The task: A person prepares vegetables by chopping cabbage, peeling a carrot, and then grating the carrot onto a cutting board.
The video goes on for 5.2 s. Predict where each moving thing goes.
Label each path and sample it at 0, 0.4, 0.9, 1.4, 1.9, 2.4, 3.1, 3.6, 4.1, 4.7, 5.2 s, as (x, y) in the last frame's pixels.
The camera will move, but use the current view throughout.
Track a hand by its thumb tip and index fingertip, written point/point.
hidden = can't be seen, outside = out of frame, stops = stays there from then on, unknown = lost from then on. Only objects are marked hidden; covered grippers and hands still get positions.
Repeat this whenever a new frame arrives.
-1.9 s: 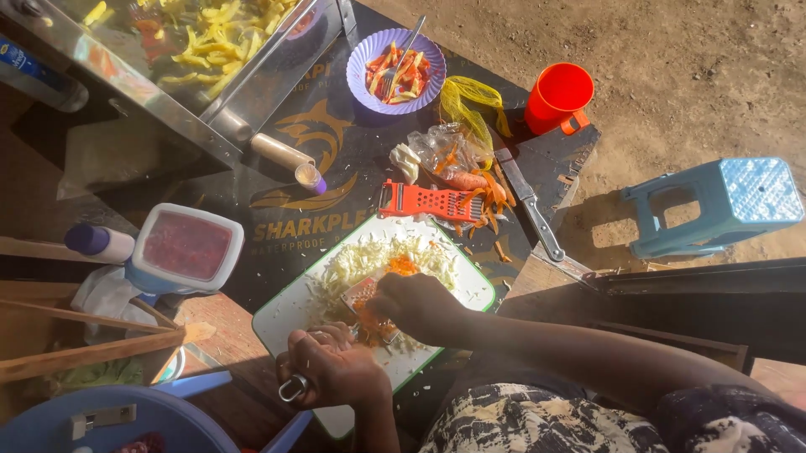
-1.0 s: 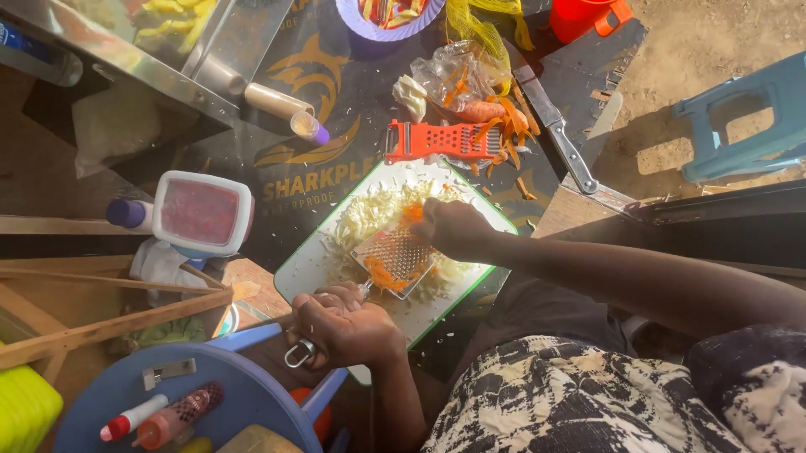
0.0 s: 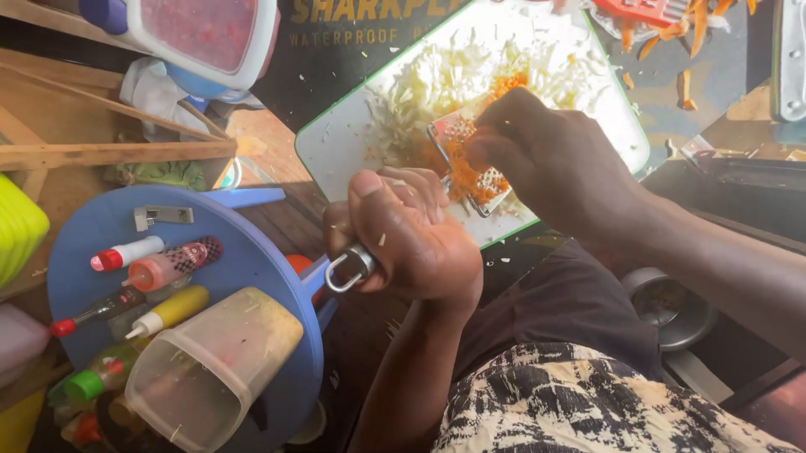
metal hand grater: (463, 166) (469, 188) (476, 181) (454, 176) (457, 189) (432, 197) (419, 191) (384, 204) (449, 199) (467, 211) (486, 207)
small peeled carrot piece: (475, 151) (506, 124) (504, 123) (495, 146) (516, 131) (493, 146) (469, 164) (485, 150) (479, 169) (482, 192) hidden
left hand: (368, 184)/(403, 232) (359, 185)/(398, 231) (358, 195)/(405, 234) (371, 185)/(416, 236) (355, 204)/(400, 245) (329, 219)/(368, 251) (310, 220)/(350, 258) (334, 251)/(352, 263) (387, 294)/(414, 301) (415, 328)/(463, 318) (437, 332)/(485, 321)
right hand: (484, 134)/(491, 137) (509, 131)/(509, 146) (504, 131)/(508, 132) (502, 143)/(507, 145) (510, 134)/(531, 135) (493, 145)/(502, 159) (472, 161)/(497, 175) (476, 153)/(505, 153) (513, 194)/(478, 172) (500, 180)/(520, 187) (525, 154)/(506, 170)

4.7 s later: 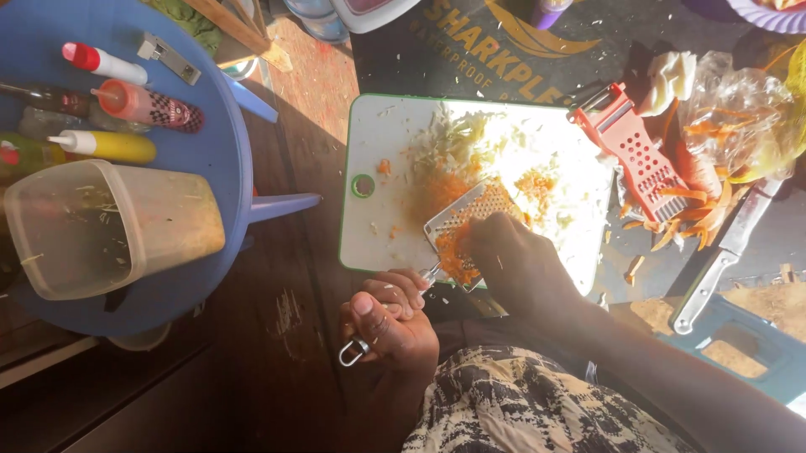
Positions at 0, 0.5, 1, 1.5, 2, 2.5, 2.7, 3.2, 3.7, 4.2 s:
metal hand grater: (456, 242) (471, 248) (475, 238) (485, 249) (471, 235) (481, 241) (491, 249) (496, 247) (496, 250) (504, 247)
left hand: (363, 298)/(398, 315) (378, 311)/(412, 327) (382, 309)/(419, 331) (401, 305)/(430, 329) (393, 308)/(429, 328) (410, 312)/(435, 329) (414, 324)/(442, 337) (437, 344)/(466, 349) (453, 352)/(481, 358) (466, 351)/(493, 355)
right hand: (483, 237)/(493, 252) (511, 231)/(490, 233) (501, 223)/(497, 227) (502, 233)/(494, 231) (497, 233)/(487, 230) (528, 217)/(500, 218) (493, 206)/(496, 202) (518, 226)/(508, 218) (517, 230)/(510, 223) (524, 230)/(516, 227)

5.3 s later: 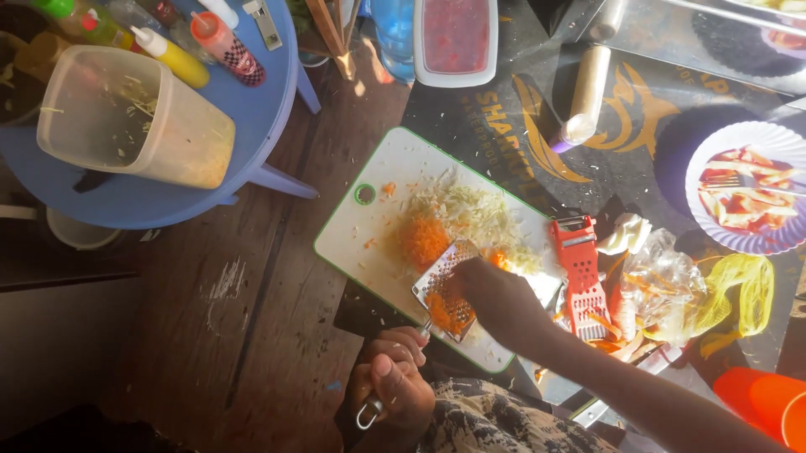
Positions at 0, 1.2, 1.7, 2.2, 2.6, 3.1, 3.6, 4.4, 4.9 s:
right hand: (469, 289)/(457, 279) (483, 285)/(464, 286) (488, 280)/(470, 283) (471, 277)/(464, 282) (479, 295)/(459, 288) (475, 285)/(472, 288) (475, 280)/(477, 283) (489, 290)/(469, 287) (485, 288)/(456, 293)

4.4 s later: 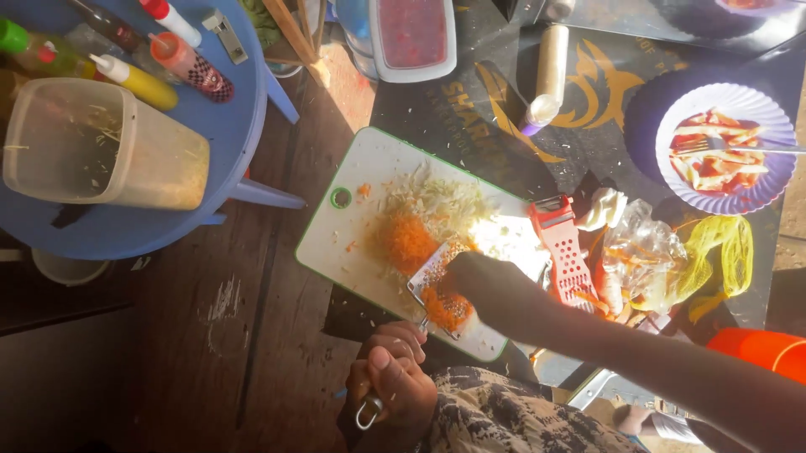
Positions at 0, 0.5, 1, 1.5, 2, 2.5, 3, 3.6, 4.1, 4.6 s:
metal hand grater: (441, 292) (434, 290) (440, 287) (443, 280) (443, 279) (443, 282) (443, 289) (446, 296) (391, 227) (380, 223)
small peeled carrot piece: hidden hidden hidden (462, 291) (453, 291) (450, 293) (454, 286) (464, 274) (424, 238) (404, 234)
left hand: (376, 354)/(397, 383) (376, 351)/(396, 377) (375, 347)/(396, 372) (376, 343)/(396, 368) (381, 343)/(399, 372) (378, 346)/(401, 374) (381, 351)/(402, 376) (382, 312)/(399, 344) (287, 187)/(285, 228) (294, 191)/(284, 226)
right hand: (477, 280)/(457, 280) (473, 278)/(446, 287) (464, 265)/(463, 262) (462, 292)/(458, 278) (462, 280)/(459, 280) (462, 284)/(456, 284) (461, 285)/(456, 284) (471, 262)/(463, 271) (424, 237)/(442, 230) (415, 240)/(408, 250)

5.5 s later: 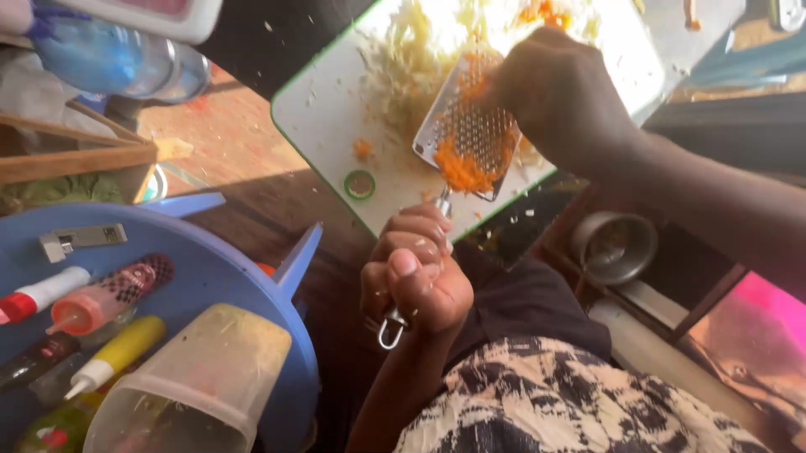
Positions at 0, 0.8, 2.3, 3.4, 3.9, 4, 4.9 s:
metal hand grater: (463, 141) (475, 155) (475, 172) (488, 174) (493, 159) (488, 156) (486, 151)
small peeled carrot piece: (485, 91) (490, 135) (471, 154) (494, 151) (522, 138) (499, 159) (479, 156)
left hand: (401, 270)/(417, 291) (403, 277)/(419, 304) (389, 277)/(410, 301) (400, 279)/(424, 305) (407, 269)/(417, 303) (410, 271)/(420, 302) (413, 273)/(429, 306)
right hand: (483, 104)/(508, 127) (496, 126)/(499, 127) (486, 124)/(498, 164) (513, 145)/(479, 143) (527, 144)/(504, 120) (507, 163)/(496, 136) (526, 138)/(496, 155)

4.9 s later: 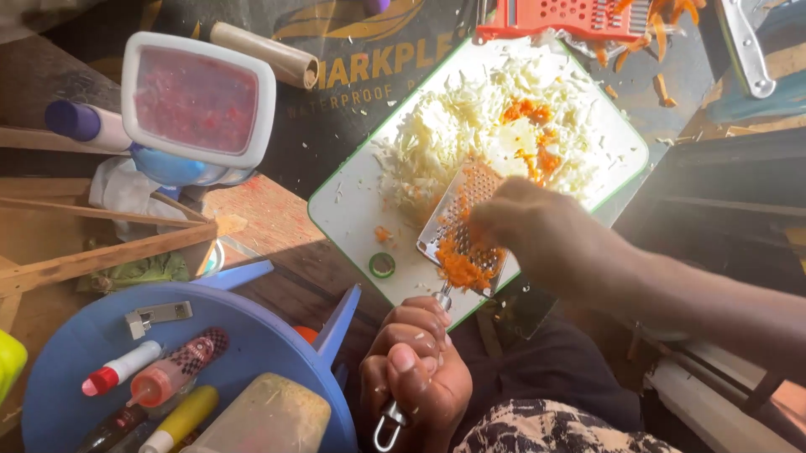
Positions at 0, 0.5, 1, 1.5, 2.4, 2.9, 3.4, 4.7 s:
small peeled carrot piece: (475, 229) (465, 242) (475, 216) (479, 215) (487, 213) (465, 228) (460, 235) (468, 221)
left hand: (403, 347)/(422, 374) (392, 346)/(409, 377) (377, 351)/(407, 378) (389, 344)/(406, 374) (381, 333)/(398, 364) (376, 333)/(396, 365) (375, 332)/(395, 364) (385, 324)/(403, 360)
right hand: (515, 211)/(489, 227) (501, 219)/(484, 234) (478, 223)/(498, 241) (474, 248)/(445, 262) (476, 231)/(469, 226) (467, 220)/(461, 214) (477, 224)/(464, 238) (484, 215)/(475, 224)

